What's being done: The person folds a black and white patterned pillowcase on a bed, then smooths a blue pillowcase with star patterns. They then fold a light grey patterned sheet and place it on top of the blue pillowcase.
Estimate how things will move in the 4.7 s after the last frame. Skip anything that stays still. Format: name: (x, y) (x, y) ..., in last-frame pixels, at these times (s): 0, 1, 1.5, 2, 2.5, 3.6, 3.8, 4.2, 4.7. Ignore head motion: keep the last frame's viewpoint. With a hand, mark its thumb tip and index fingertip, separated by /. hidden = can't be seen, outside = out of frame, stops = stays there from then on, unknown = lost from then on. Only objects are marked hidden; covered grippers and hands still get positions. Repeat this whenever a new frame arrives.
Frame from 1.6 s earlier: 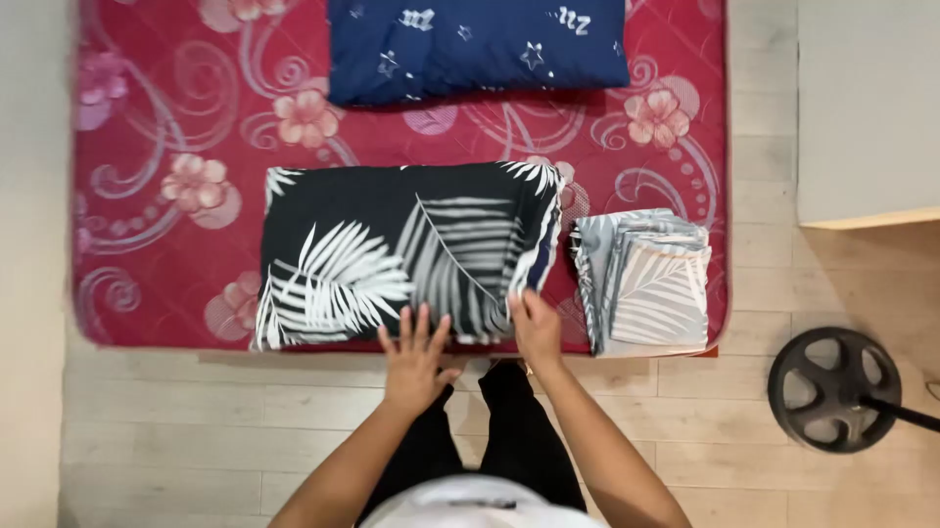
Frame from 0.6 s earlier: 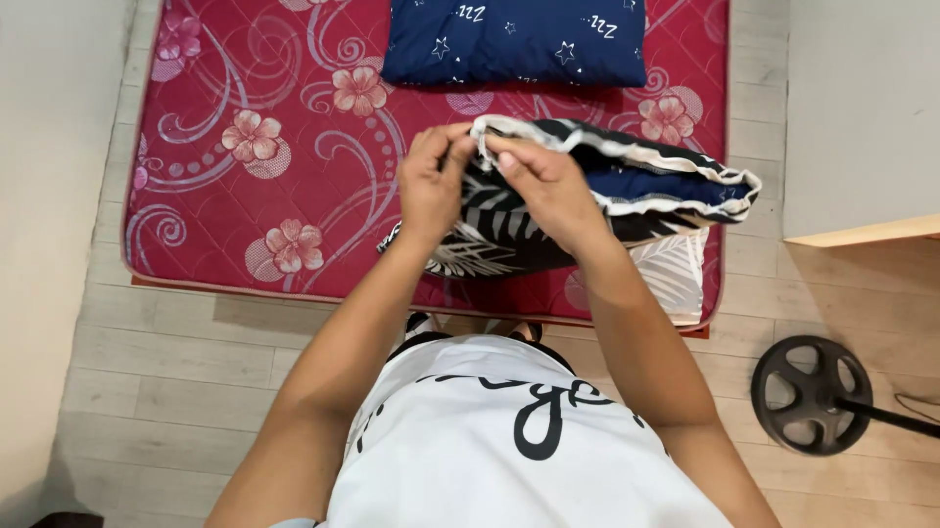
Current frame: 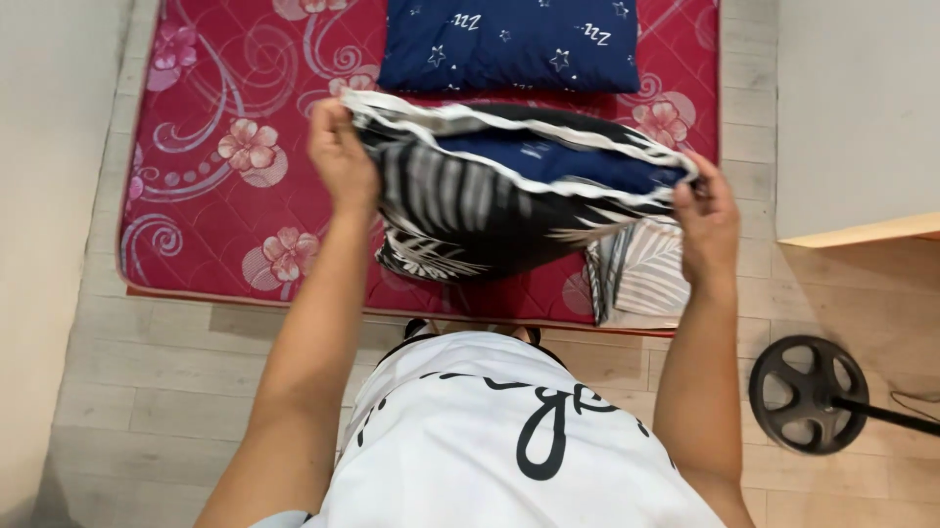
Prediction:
black pillow with white leaf pattern: (507, 191) (405, 140) (414, 160) (481, 171) (495, 172) (543, 177) (555, 171) (484, 185) (470, 222)
left hand: (335, 101)/(351, 112) (522, 135)/(513, 139) (509, 112)/(498, 122) (414, 106)/(404, 118) (281, 100)/(281, 118) (417, 204)/(413, 159) (448, 235)/(414, 165) (405, 226)/(403, 213) (440, 268)/(427, 249)
right hand: (679, 187)/(694, 155) (529, 144)/(538, 116) (570, 144)/(571, 131) (673, 145)/(684, 144) (721, 151)/(730, 152) (566, 101)/(580, 113) (600, 97)/(600, 103) (666, 205)/(661, 205) (535, 278)/(540, 260)

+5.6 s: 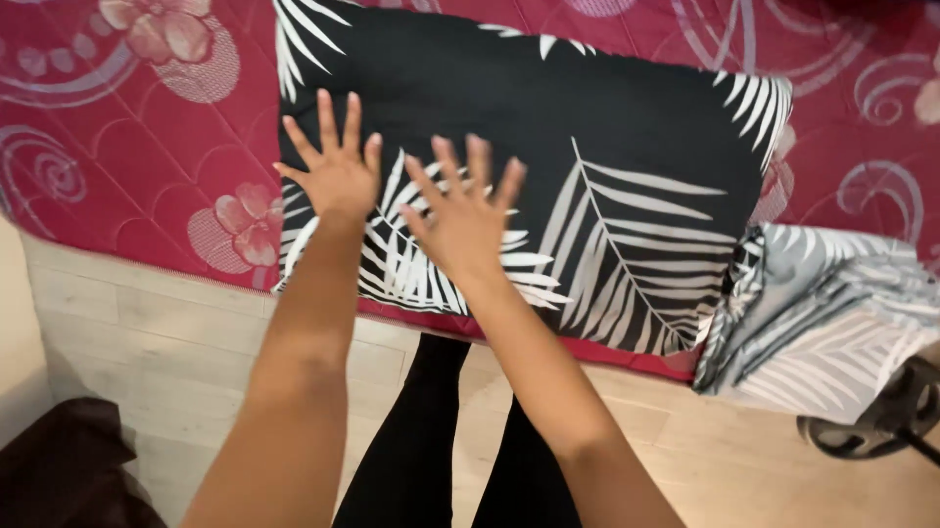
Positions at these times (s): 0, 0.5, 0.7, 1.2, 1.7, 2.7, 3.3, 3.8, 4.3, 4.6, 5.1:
black pillow with white leaf pattern: (521, 176) (521, 176) (521, 176) (521, 176) (521, 176) (511, 192) (519, 192) stops
left hand: (379, 139)/(355, 97) (473, 133)/(447, 96) (669, 218)/(678, 182) (378, 51)/(355, 24) (393, 174)/(363, 131) (284, 198)/(261, 176) (427, 159)/(418, 121) (416, 165)/(399, 119) (700, 187)/(726, 138) (376, 73)/(372, 35) (650, 267)/(659, 223)
right hand: (446, 179)/(469, 135) (665, 183)/(724, 166) (660, 184)/(717, 166) (647, 181)/(701, 161) (653, 182)/(710, 160) (694, 294)/(693, 289) (707, 288)/(711, 292) (591, 165)/(626, 126) (687, 184)/(729, 155) (680, 176)/(732, 149) (679, 184)/(730, 156)

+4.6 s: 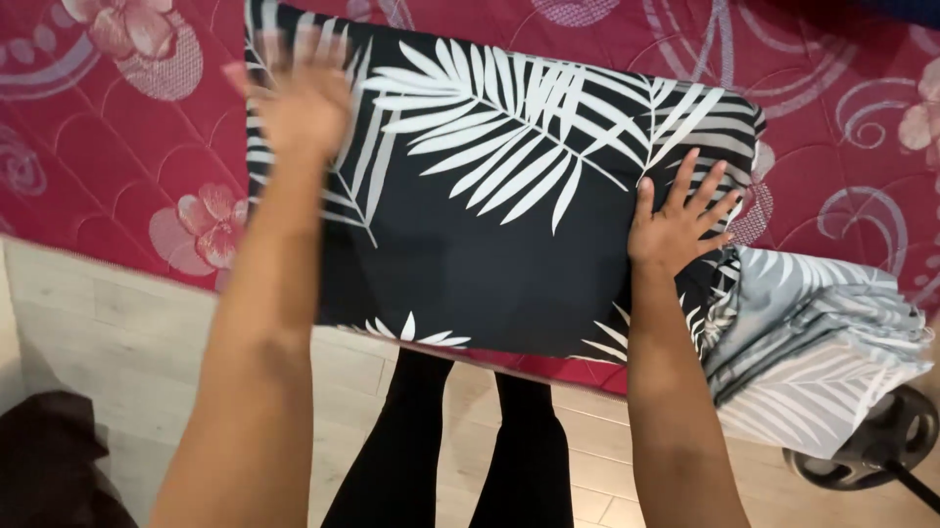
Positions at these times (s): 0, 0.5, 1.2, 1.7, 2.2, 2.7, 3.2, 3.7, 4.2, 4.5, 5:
black pillow with white leaf pattern: (492, 191) (492, 191) (476, 206) (45, 156) outside outside stops
blue pillow with star pattern: outside outside outside outside outside outside outside outside outside outside (476, 149)
left hand: (337, 69)/(334, 30) (605, 270)/(613, 226) (255, 236)/(264, 223) (199, 320)/(225, 309) (135, 309)/(167, 277) (177, 236)/(123, 220) (455, 232)/(458, 199) (556, 6)/outside outside (492, 70)/(462, 89) (362, 275)/(359, 282)
right hand: (642, 179)/(693, 152) (642, 186)/(692, 159) (699, 235)/(702, 237) (215, 112)/(227, 10) (132, 112)/(127, 121) (245, 216)/(240, 168) (514, 224)/(536, 185) (548, 256)/(609, 201) (551, 250)/(615, 199) (546, 254)/(607, 202) (653, 280)/(658, 264)

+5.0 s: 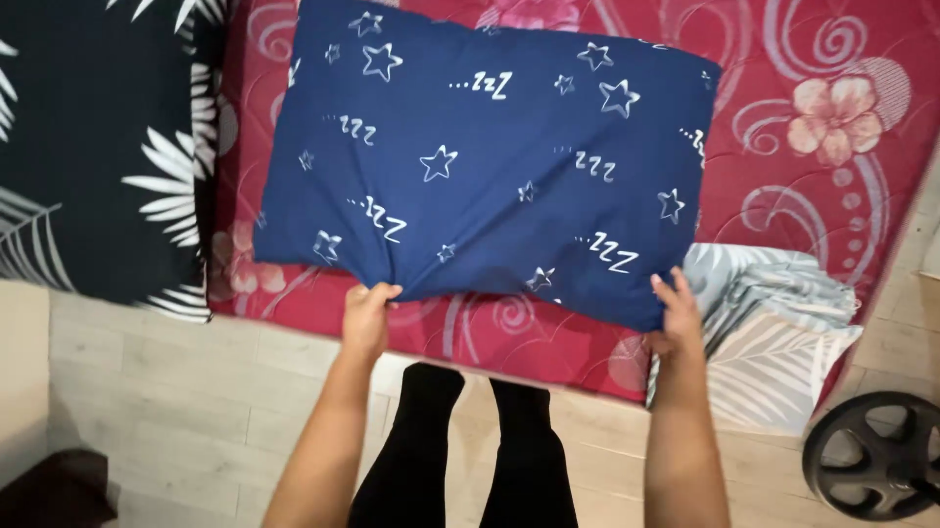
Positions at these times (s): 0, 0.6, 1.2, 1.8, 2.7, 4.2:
blue pillow with star pattern: (485, 161) (435, 247) (435, 247) (435, 247) (435, 247) (474, 225)
left hand: (394, 288)/(391, 293) (576, 290)/(588, 252) (370, 209)/(345, 174) (446, 240)/(427, 214) (535, 245)/(534, 203) (545, 300)/(512, 277)
right hand: (661, 279)/(666, 267) (583, 261)/(605, 234) (391, 259)/(395, 219) (558, 297)/(606, 281) (564, 287)/(612, 274) (633, 311)/(659, 312)

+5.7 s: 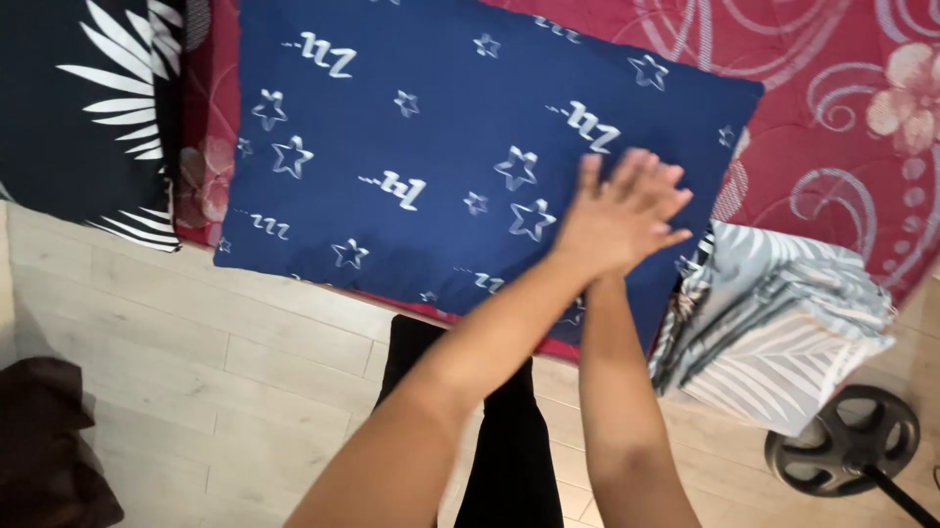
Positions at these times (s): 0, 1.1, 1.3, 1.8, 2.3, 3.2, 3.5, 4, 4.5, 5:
left hand: (657, 217)/(665, 173) (366, 68)/(361, 23) (276, 24)/outside (278, 193)/(250, 172) (251, 233)/(259, 252) (446, 69)/(432, 17) (435, 71)/(418, 23) (439, 71)/(424, 22) (440, 66)/(424, 21) (629, 272)/(642, 231)
right hand: (617, 182)/(653, 157) (624, 184)/(680, 167) (622, 183)/(681, 164) (620, 184)/(682, 169) (621, 185)/(684, 168) (632, 172)/(693, 156) (457, 134)/(475, 86) (707, 98)/(744, 75) (522, 226)/(557, 182) (614, 281)/(657, 262)

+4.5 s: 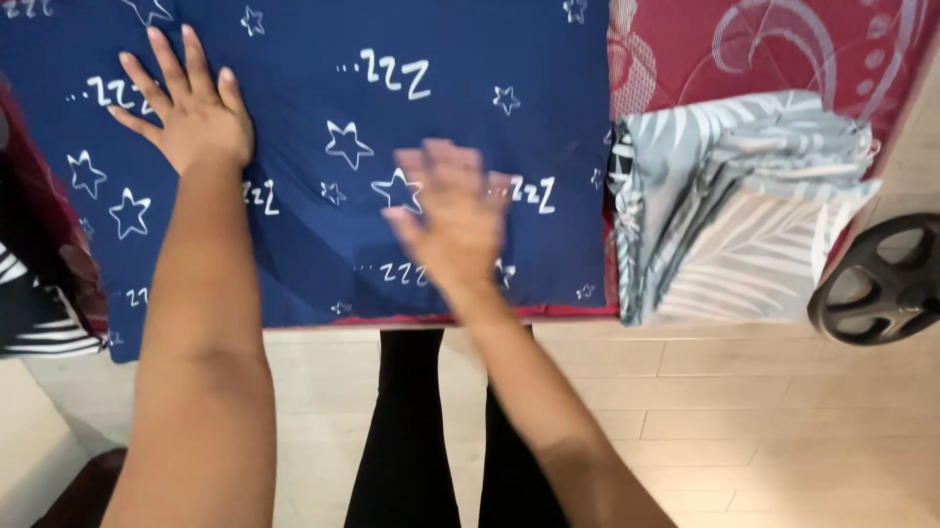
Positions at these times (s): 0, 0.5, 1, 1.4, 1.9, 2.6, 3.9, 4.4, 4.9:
blue pillow with star pattern: (338, 147) (338, 147) (338, 147) (338, 147) (195, 1) (349, 133) (312, 122) stops
light grey leaf-patterned pillowcase: (756, 252) (756, 252) (756, 252) (756, 252) (756, 252) (756, 252) (794, 205) outside outside
left hand: (225, 74)/(186, 29) (536, 221)/(527, 171) (243, 240)/(204, 208) (83, 152)/(33, 180) outside (320, 185)/(227, 156) (570, 268)/(579, 240) (629, 290)/(622, 265) (562, 304)/(583, 281)
right hand: (387, 217)/(406, 153) (545, 229)/(583, 191) (526, 236)/(567, 196) (565, 76)/(642, 56) (722, 33)/outside (594, 207)/(612, 200) (682, 234)/(721, 205) (936, 339)/(914, 293) outside/(707, 495)

